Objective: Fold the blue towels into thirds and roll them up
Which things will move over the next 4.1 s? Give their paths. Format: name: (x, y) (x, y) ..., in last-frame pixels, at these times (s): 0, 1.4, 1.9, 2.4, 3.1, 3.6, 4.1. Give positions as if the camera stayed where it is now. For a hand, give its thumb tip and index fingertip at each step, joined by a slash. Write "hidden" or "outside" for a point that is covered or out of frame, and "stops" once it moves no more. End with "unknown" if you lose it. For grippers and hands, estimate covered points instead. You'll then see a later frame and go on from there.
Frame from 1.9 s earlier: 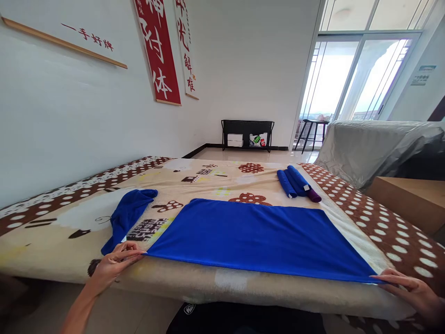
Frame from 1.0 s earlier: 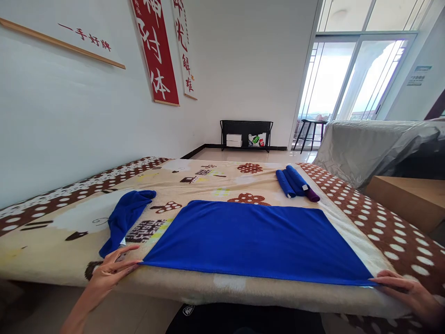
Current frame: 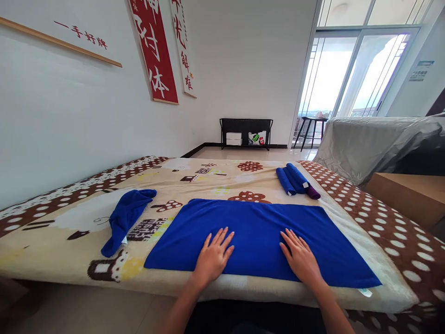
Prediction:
left hand: (231, 247)/(233, 232) (193, 214)/(193, 205) (249, 214)/(249, 205) (197, 205)/(194, 200) (257, 213)/(257, 204) (223, 207)/(220, 200) (195, 207)/(188, 201)
right hand: (284, 247)/(282, 233) (314, 224)/(315, 215) (262, 215)/(261, 207) (321, 215)/(325, 209) (259, 214)/(259, 205) (291, 211)/(291, 204) (321, 215)/(323, 209)

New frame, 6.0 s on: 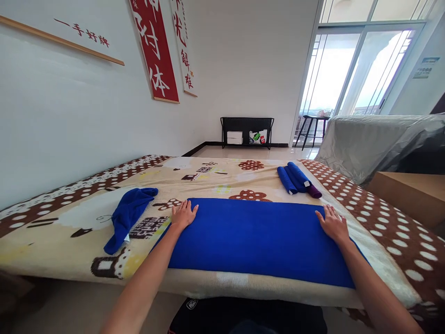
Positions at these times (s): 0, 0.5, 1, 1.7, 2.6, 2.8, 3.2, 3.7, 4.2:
left hand: (197, 206)/(191, 201) (169, 241)/(172, 227) (161, 251)/(167, 234) (260, 248)/(263, 232) (169, 249)/(167, 236) (224, 236)/(226, 221) (261, 212)/(260, 207) (261, 201)/(258, 198) (261, 199)/(257, 195)
right hand: (318, 213)/(324, 206) (349, 258)/(346, 240) (365, 269)/(357, 250) (262, 248)/(260, 234) (356, 276)/(354, 257) (308, 271)/(306, 252) (252, 297)/(245, 279) (267, 278)/(259, 264) (268, 275)/(259, 264)

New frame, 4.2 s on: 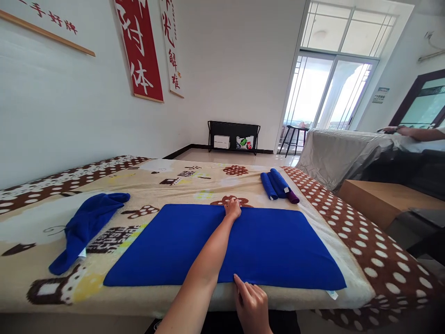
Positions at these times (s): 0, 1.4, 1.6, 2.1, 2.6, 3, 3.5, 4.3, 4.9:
blue towel: (229, 241) (245, 197) (239, 198) (238, 185) (238, 193) (237, 192) (237, 189) (235, 191) (234, 193)
left hand: (241, 207)/(238, 202) (203, 139)/(198, 136) (200, 137)/(192, 136) (195, 140)/(192, 136) (195, 147)/(191, 144) (194, 149)/(190, 147) (192, 145)/(188, 143) (193, 144)/(186, 144) (195, 150)/(187, 148)
right hand: (241, 286)/(234, 275) (316, 159)/(307, 158) (305, 156)/(301, 152) (291, 152)/(294, 148) (289, 156)/(292, 153) (288, 156)/(291, 154) (290, 155)/(293, 154) (287, 154)/(293, 154) (276, 157)/(284, 156)

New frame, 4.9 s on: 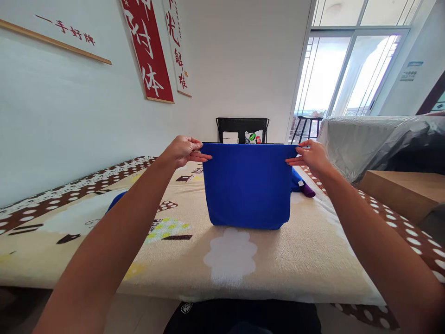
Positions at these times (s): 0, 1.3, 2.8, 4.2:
blue towel: (249, 186) (247, 222) (247, 227) (247, 227)
left hand: (208, 144)/(201, 143) (202, 257)/(202, 260) (230, 256)/(229, 236) (230, 207)/(230, 200)
right hand: (292, 147)/(300, 145) (300, 258)/(300, 260) (268, 255)/(270, 236) (259, 207)/(262, 200)

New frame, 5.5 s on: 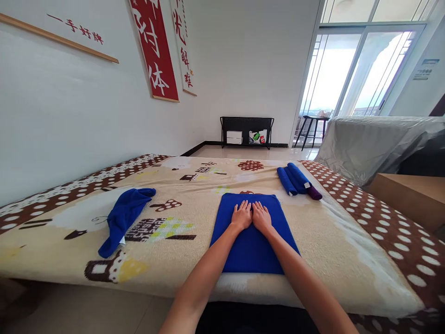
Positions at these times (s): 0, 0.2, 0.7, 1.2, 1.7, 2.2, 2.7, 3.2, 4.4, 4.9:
left hand: (252, 212)/(252, 204) (252, 220)/(253, 211) (255, 268)/(258, 247) (202, 279)/(217, 266) (200, 273)/(213, 265) (201, 275)/(206, 272) (204, 268)/(208, 265) (208, 271)/(215, 270) (234, 290)/(248, 271) (205, 277)/(216, 264)
right hand: (254, 212)/(253, 204) (255, 219)/(252, 211) (264, 264)/(256, 247) (307, 284)/(299, 268) (309, 276)/(302, 267) (315, 281)/(308, 277) (306, 270)/(307, 267) (303, 277)/(296, 269) (266, 291)/(262, 268) (302, 282)/(297, 267)

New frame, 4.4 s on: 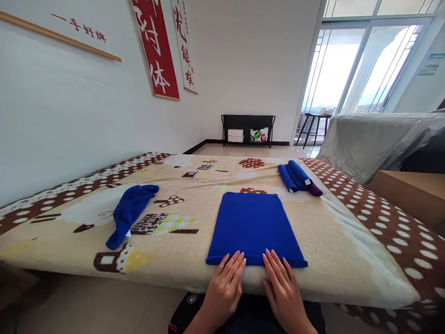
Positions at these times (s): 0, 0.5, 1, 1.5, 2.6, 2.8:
left hand: (235, 279)/(249, 261) (207, 267)/(218, 255) (205, 260)/(211, 258) (203, 258)/(207, 260) (243, 260)/(246, 259) (243, 260)/(245, 259)
right hand: (266, 280)/(262, 259) (300, 273)/(296, 259) (301, 264)/(300, 258) (303, 261)/(302, 262) (267, 260)/(263, 260) (267, 260)/(265, 261)

